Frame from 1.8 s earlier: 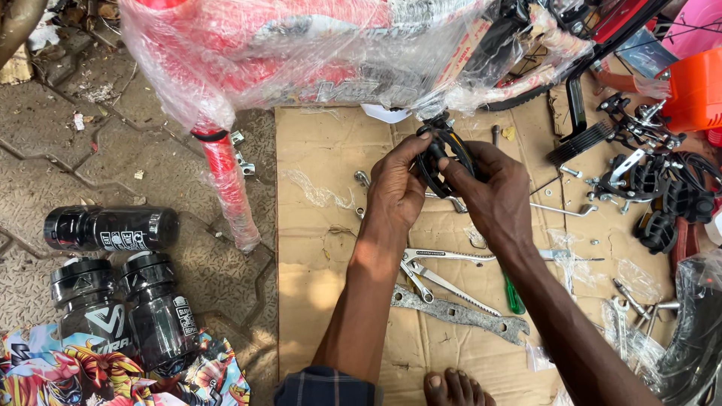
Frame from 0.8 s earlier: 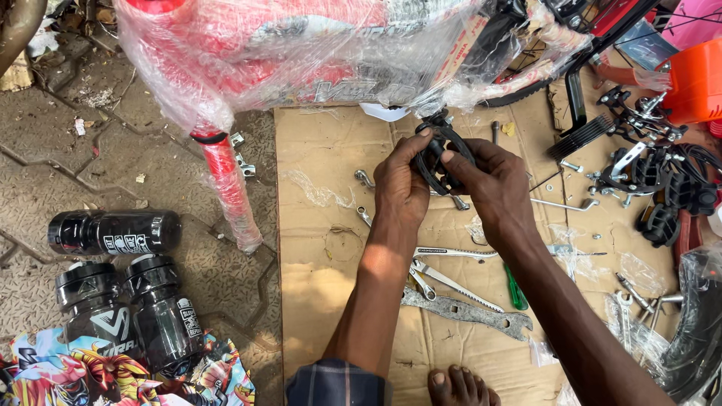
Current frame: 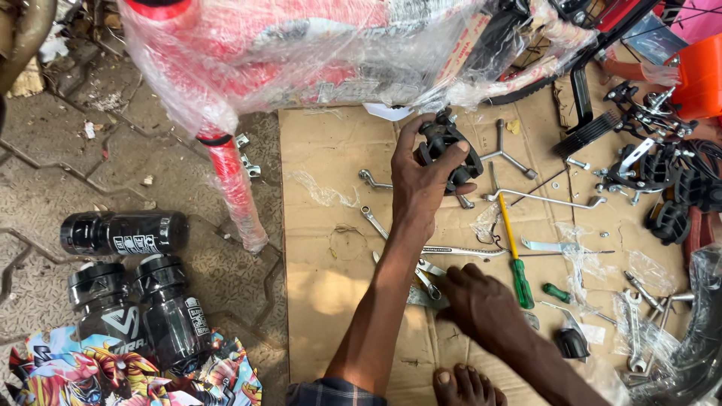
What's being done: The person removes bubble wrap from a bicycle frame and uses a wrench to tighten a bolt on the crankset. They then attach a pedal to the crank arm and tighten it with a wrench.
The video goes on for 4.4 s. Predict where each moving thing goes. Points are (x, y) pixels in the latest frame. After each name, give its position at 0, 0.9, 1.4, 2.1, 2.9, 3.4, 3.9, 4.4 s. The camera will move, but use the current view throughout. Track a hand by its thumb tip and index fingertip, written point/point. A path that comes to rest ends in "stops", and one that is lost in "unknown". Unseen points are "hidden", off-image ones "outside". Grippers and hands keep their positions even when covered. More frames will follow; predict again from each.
long flat pedal wrench: (434, 300) (633, 241) (590, 82) (512, 134) (508, 186) (514, 188) (509, 188) (507, 189)
left hand: (463, 148)/(436, 118) (471, 154)/(445, 121) (464, 149)/(436, 119) (462, 144)/(435, 125) (424, 134)/(431, 129) stops
right hand: (442, 315)/(438, 286) (609, 225)/(588, 225) (668, 50)/(617, 55) (546, 122)/(528, 125) (530, 126)/(486, 149) (470, 157)/(469, 166) stops

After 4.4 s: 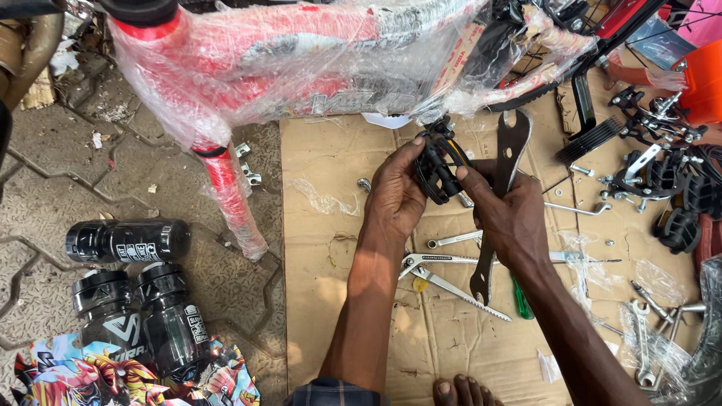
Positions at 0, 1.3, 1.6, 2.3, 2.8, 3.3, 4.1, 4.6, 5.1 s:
black pedal with orange reflectors: (439, 168) (437, 168) (437, 168) (446, 167) (442, 167) (441, 167) (443, 172) (457, 175) (469, 189)
long flat pedal wrench: (499, 205) (493, 205) (490, 202) (495, 211) (499, 202) (498, 205) (509, 218) (497, 211) (504, 241)
left hand: (418, 146)/(425, 141) (418, 145)/(425, 143) (418, 142)/(422, 141) (430, 150)/(423, 148) (423, 141)/(429, 138) (423, 141)/(422, 138) (425, 144)/(425, 141) (459, 180)/(429, 146) (462, 181)/(444, 155)
right hand: (462, 172)/(462, 176) (458, 172)/(462, 173) (456, 170)/(463, 168) (471, 165)/(459, 180) (465, 162)/(462, 168) (465, 164)/(462, 172) (494, 176)/(473, 181) (483, 192)/(475, 195) (513, 202)/(508, 198)

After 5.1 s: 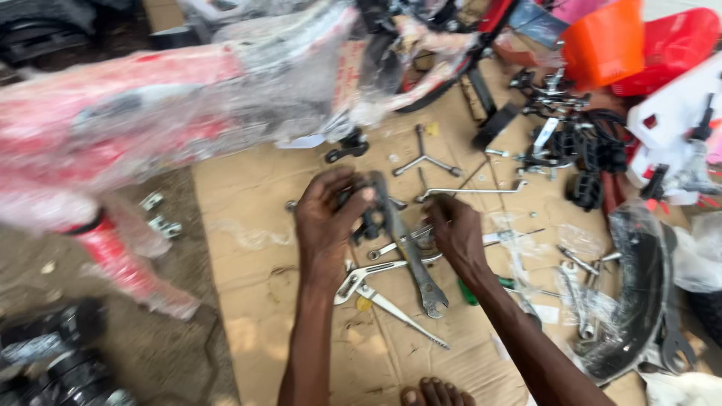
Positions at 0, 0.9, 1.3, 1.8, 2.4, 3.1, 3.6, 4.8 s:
black pedal with orange reflectors: (363, 211) (368, 209) (371, 209) (371, 242) (337, 256) stops
black pedal with orange reflectors: (584, 189) (446, 220) (403, 214) (400, 210) (341, 193) (339, 186) (323, 203) (341, 186)
left hand: (372, 195)/(353, 170) (385, 207)/(372, 187) (390, 207)/(379, 188) (372, 200)/(369, 198) (318, 173)/(309, 167) (320, 160)/(328, 158) (325, 157)/(333, 165) (325, 163)/(331, 160)
right hand: (438, 202)/(434, 197) (426, 250)/(451, 198) (390, 244)/(416, 195) (429, 191)/(402, 178) (345, 189)/(347, 173) (341, 188)/(353, 164) (329, 219)/(330, 166) (354, 203)/(367, 188)

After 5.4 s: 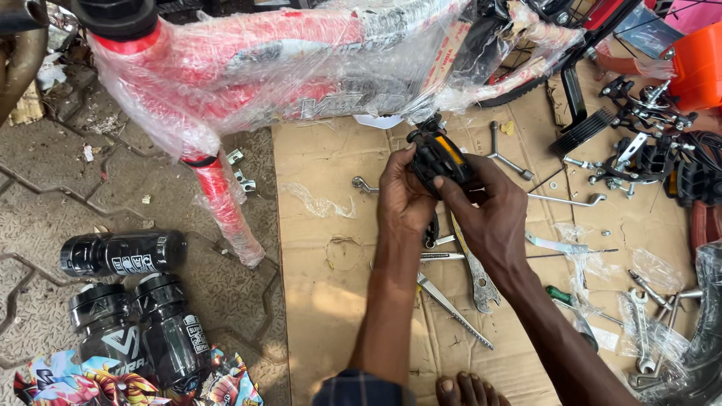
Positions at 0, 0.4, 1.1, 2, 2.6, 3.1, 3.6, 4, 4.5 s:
long flat pedal wrench: (474, 264) (474, 264) (474, 264) (468, 248) (515, 194) (593, 98) (487, 131) (541, 71) (353, 221)
left hand: (409, 148)/(421, 141) (400, 149)/(418, 144) (409, 146)/(429, 136) (417, 142)/(423, 140) (412, 143)/(416, 139) (422, 149)/(415, 143) (458, 163)/(416, 146) (461, 162)/(435, 147) (439, 172)/(445, 158)
right hand: (440, 182)/(457, 162) (442, 194)/(447, 161) (440, 194)/(464, 161) (452, 220)/(470, 206) (506, 201)/(510, 184) (614, 88)/(602, 89) (513, 120)/(505, 130) (560, 50)/(555, 53) (333, 241)/(344, 239)

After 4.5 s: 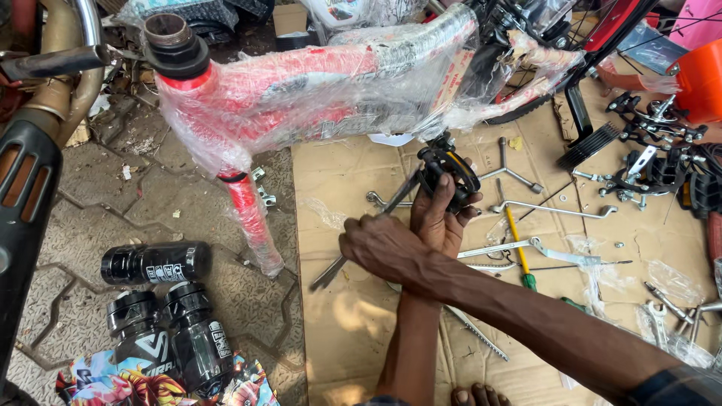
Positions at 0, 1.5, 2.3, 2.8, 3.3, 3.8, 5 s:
long flat pedal wrench: (368, 228) (364, 216) (530, 105) (509, 95) (477, 80) (518, 105) (412, 111)
left hand: (446, 180)/(452, 167) (446, 176)/(443, 154) (454, 172)/(422, 150) (454, 176)/(436, 156) (448, 172)/(424, 148) stops
right hand: (349, 246)/(360, 244) (350, 237)/(345, 227) (559, 82)/(533, 96) (402, 171)/(398, 156) (452, 84)/(463, 75) (541, 85)/(519, 96) (404, 167)/(397, 136)

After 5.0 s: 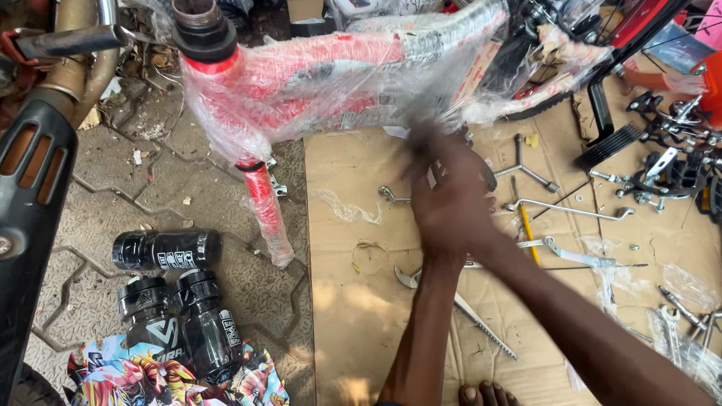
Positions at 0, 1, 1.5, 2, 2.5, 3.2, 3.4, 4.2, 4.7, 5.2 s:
black pedal with orange reflectors: (474, 173) (451, 176) (467, 173) (455, 177) (454, 176) (453, 175) (454, 177) (452, 176) (455, 175) (458, 182)
long flat pedal wrench: (431, 107) (365, 217) (337, 110) (516, 127) (514, 118) (508, 95) (540, 93) (480, 99) (493, 90) (473, 72)
left hand: (465, 175)/(437, 150) (453, 173)/(450, 166) (454, 175)/(444, 158) (464, 172)/(441, 152) (457, 169)/(449, 156) (465, 168)/(448, 153) (464, 170)/(448, 156) (462, 171)/(454, 158) (463, 168)/(454, 154) (466, 172)/(447, 155)
right hand: (419, 164)/(413, 132) (364, 218)/(362, 212) (354, 169)/(354, 138) (532, 115)/(520, 122) (410, 182)/(389, 148) (498, 98)/(524, 57) (546, 80)/(537, 75) (498, 66)/(501, 53) (502, 65)/(504, 59) (442, 91)/(454, 63)

